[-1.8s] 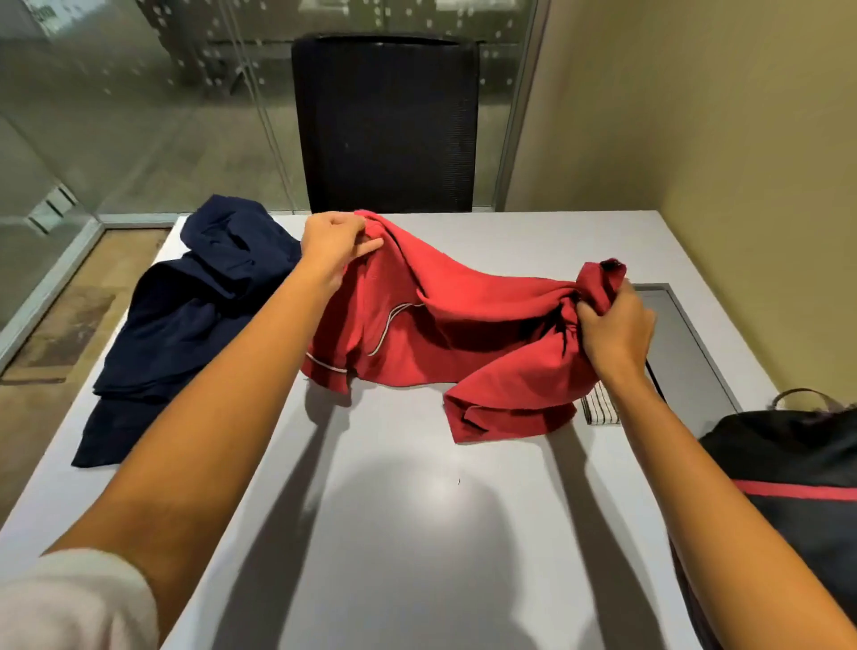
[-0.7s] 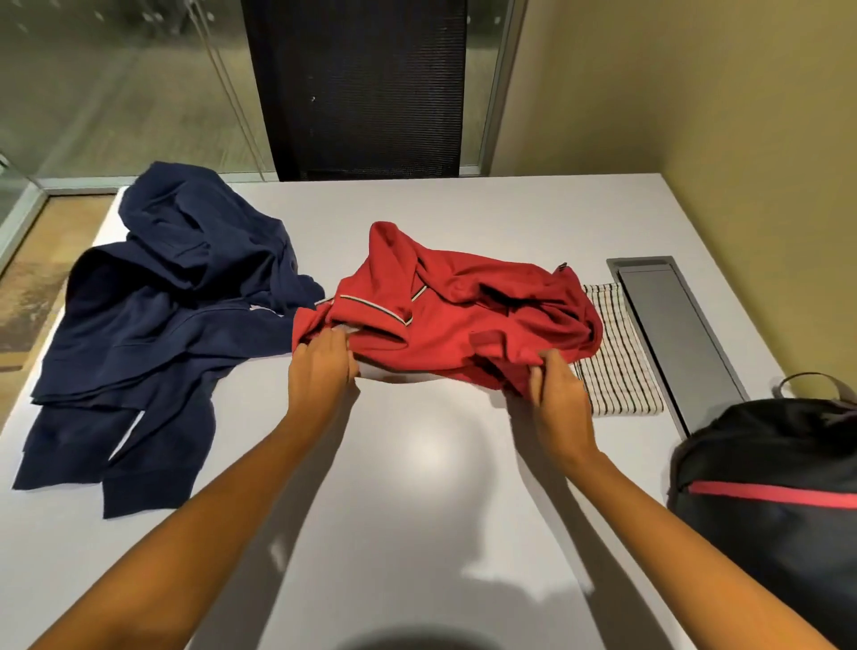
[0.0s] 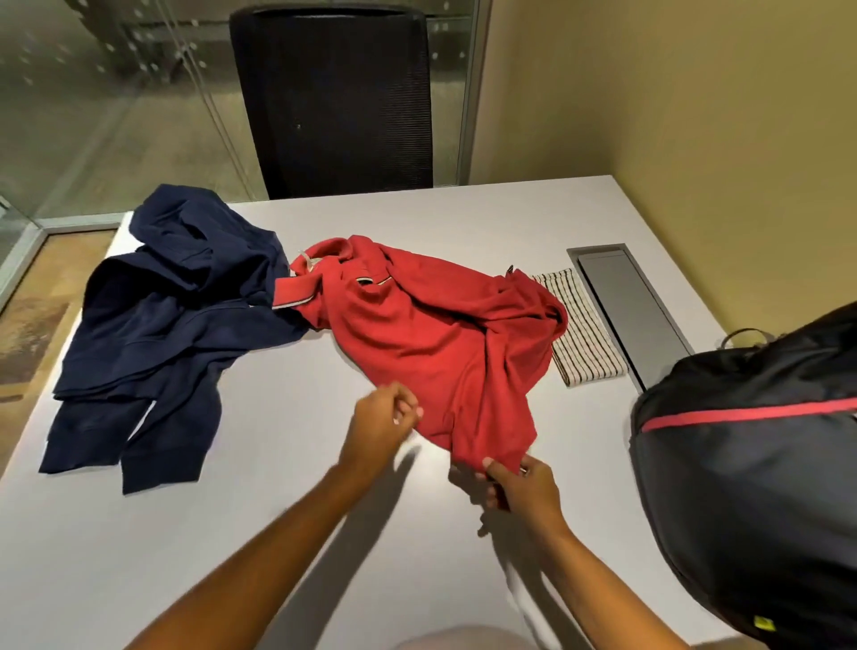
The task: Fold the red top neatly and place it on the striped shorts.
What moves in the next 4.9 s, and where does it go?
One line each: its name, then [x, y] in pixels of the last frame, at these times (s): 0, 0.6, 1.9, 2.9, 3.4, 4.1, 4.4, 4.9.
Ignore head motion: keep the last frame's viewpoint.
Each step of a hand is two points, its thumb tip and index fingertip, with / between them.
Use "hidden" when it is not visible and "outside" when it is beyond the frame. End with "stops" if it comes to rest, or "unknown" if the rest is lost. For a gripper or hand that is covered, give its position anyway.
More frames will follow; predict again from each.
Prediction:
red polo top: [442, 335] [425, 368] [401, 430] [406, 433] [405, 440] [397, 447] [396, 463] [399, 464]
left hand: [417, 413]/[412, 408] [369, 456]/[383, 463] [278, 552]/[280, 529] [326, 525]/[322, 577] [326, 551]/[323, 574] [205, 565]/[203, 581] [222, 566]/[213, 583] [214, 556]/[198, 553]
right hand: [487, 464]/[490, 478] [504, 480]/[491, 451] [532, 470]/[529, 453] [522, 439]/[524, 421] [539, 414]/[536, 415] [621, 506]/[637, 507] [556, 514]/[554, 477] [535, 484]/[528, 453]

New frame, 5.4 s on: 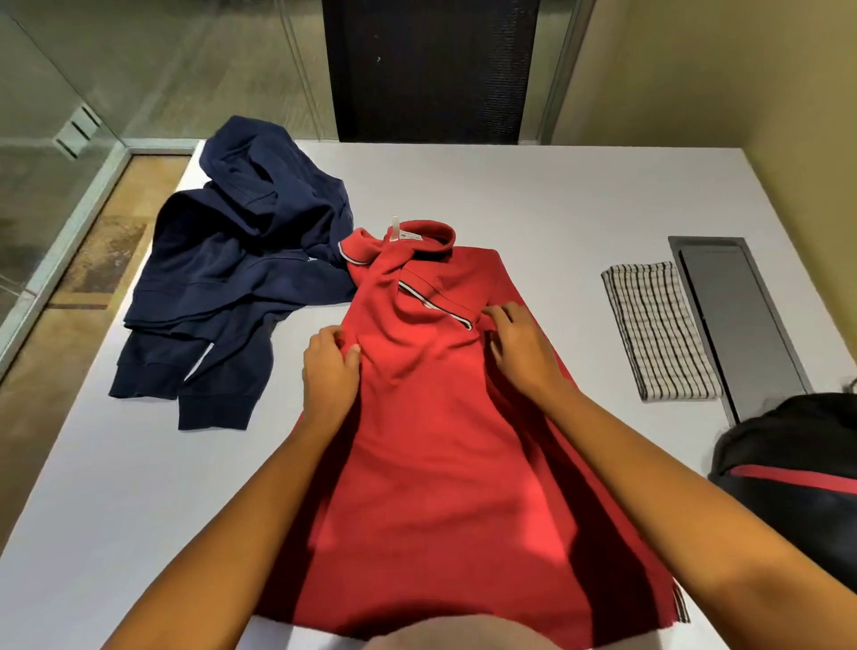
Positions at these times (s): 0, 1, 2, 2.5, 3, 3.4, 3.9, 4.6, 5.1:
red polo top: [442, 429] [461, 344] [478, 361] [477, 368] [513, 367] [493, 362] [489, 362] [456, 347] [463, 369]
left hand: [352, 347]/[341, 334] [430, 274]/[410, 232] [320, 291]/[339, 256] [365, 289]/[357, 278] [478, 350]/[482, 336] [434, 286]/[430, 276] [429, 285]/[414, 280] [389, 287]/[381, 255] [386, 386]/[371, 353]
right hand: [497, 336]/[491, 317] [525, 262]/[533, 240] [539, 329]/[562, 302] [537, 320]/[552, 300] [453, 270]/[466, 236] [490, 269]/[494, 257] [490, 272]/[494, 260] [486, 324]/[497, 298] [543, 371]/[553, 350]

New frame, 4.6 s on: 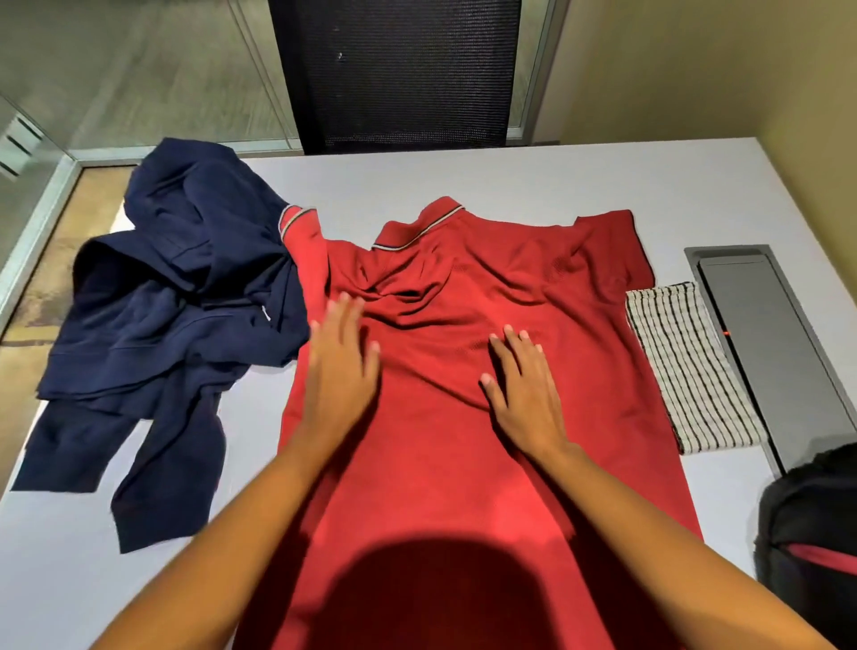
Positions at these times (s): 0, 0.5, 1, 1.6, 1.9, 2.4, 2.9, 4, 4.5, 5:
red polo top: [455, 409] [465, 433] [459, 452] [438, 480] [431, 479] [435, 478] [440, 455] [456, 445] [406, 439] [400, 501]
folded striped shorts: [692, 366] [692, 366] [692, 366] [692, 366] [692, 366] [689, 369] [723, 350] stops
left hand: [371, 344]/[358, 304] [375, 461]/[355, 419] [355, 520]/[351, 473] [463, 608]/[458, 565] outside/[598, 649] [547, 591]/[564, 542] [529, 503]/[541, 460] [448, 391]/[447, 354] [457, 527]/[454, 474] [492, 585]/[495, 566]
right hand: [489, 376]/[499, 341] [559, 431]/[568, 400] [572, 556]/[597, 507] [600, 598]/[584, 556] [647, 571]/[631, 540] [655, 430]/[660, 390] [673, 369]/[703, 346] [470, 329]/[477, 287] [580, 537]/[594, 494] outside/[548, 629]

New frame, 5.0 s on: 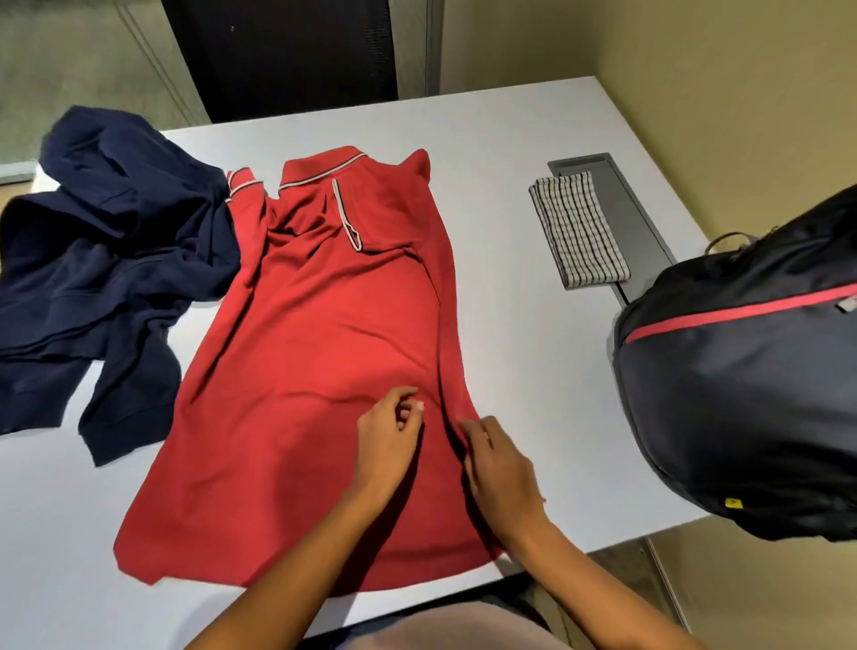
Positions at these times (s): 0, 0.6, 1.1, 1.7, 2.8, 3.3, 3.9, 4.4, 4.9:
red polo top: [335, 355] [342, 359] [339, 355] [335, 352] [352, 333] [349, 313] [322, 317] [333, 314] [348, 291]
left hand: [416, 404]/[418, 393] [431, 440]/[430, 411] [447, 423]/[431, 420] [401, 420]/[396, 407] [365, 218]/[329, 211] [323, 180]/[317, 182] [382, 296]/[381, 265] [397, 276]/[392, 251] [410, 276]/[404, 252]
right hand: [474, 449]/[462, 425] [513, 515]/[524, 501] [446, 556]/[440, 523] [475, 507]/[457, 492] [428, 199]/[432, 194] [416, 163]/[412, 151] [409, 305]/[414, 279] [427, 276]/[434, 246] [460, 256]/[463, 234]

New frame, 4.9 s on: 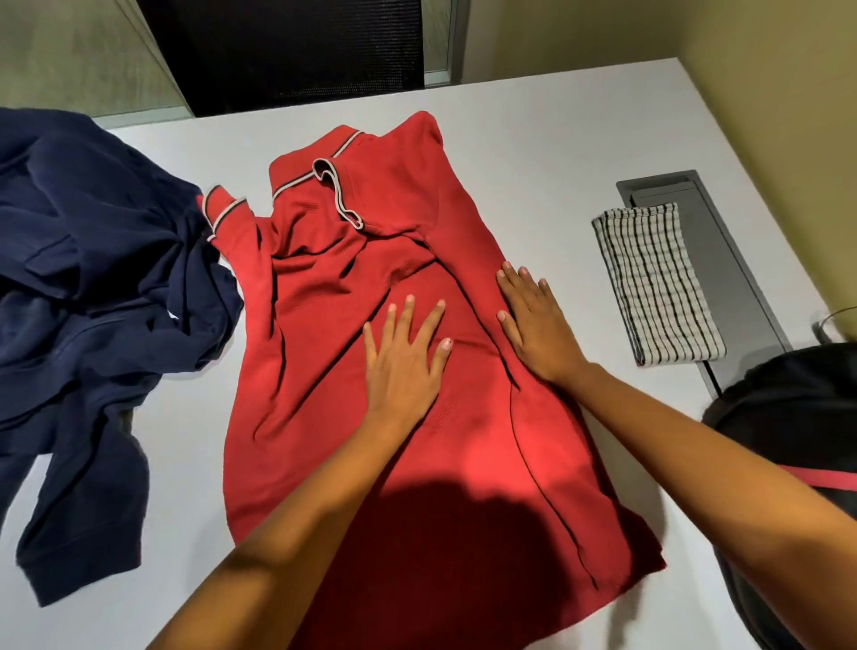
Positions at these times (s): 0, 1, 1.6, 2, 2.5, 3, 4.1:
red polo top: [362, 362] [403, 445] [399, 459] [405, 454] [409, 453] [403, 423] [361, 390]
left hand: [442, 351]/[434, 313] [412, 580]/[416, 523] [509, 612]/[525, 557] [523, 632]/[542, 581] [516, 597]/[527, 537] [451, 481]/[440, 428] [432, 356]/[421, 314]
right hand: [506, 318]/[508, 284] [658, 644]/[648, 616] [626, 649]/[635, 604] outside [588, 630]/[586, 570] [555, 524]/[551, 509] [439, 134]/[446, 132]

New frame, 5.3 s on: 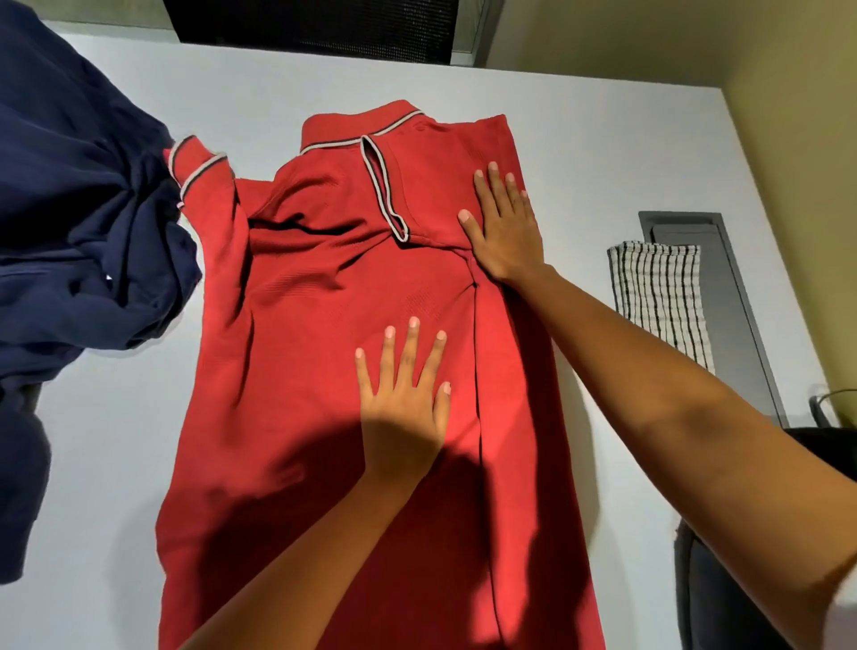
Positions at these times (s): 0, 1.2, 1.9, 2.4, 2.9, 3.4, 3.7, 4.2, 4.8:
red polo top: [355, 395] [401, 454] [397, 485] [402, 508] [431, 530] [456, 488] [454, 492] [453, 527] [455, 517]
left hand: [440, 383]/[435, 334] [434, 592]/[434, 523] [196, 542]/[174, 531] [214, 511]/[205, 510] [299, 461]/[284, 446] [386, 593]/[392, 554] [378, 619]/[393, 553] [388, 580]/[406, 525] [392, 594]/[405, 534]
right hand: [466, 213]/[485, 174] [527, 566]/[544, 502] outside outside outside outside outside outside outside

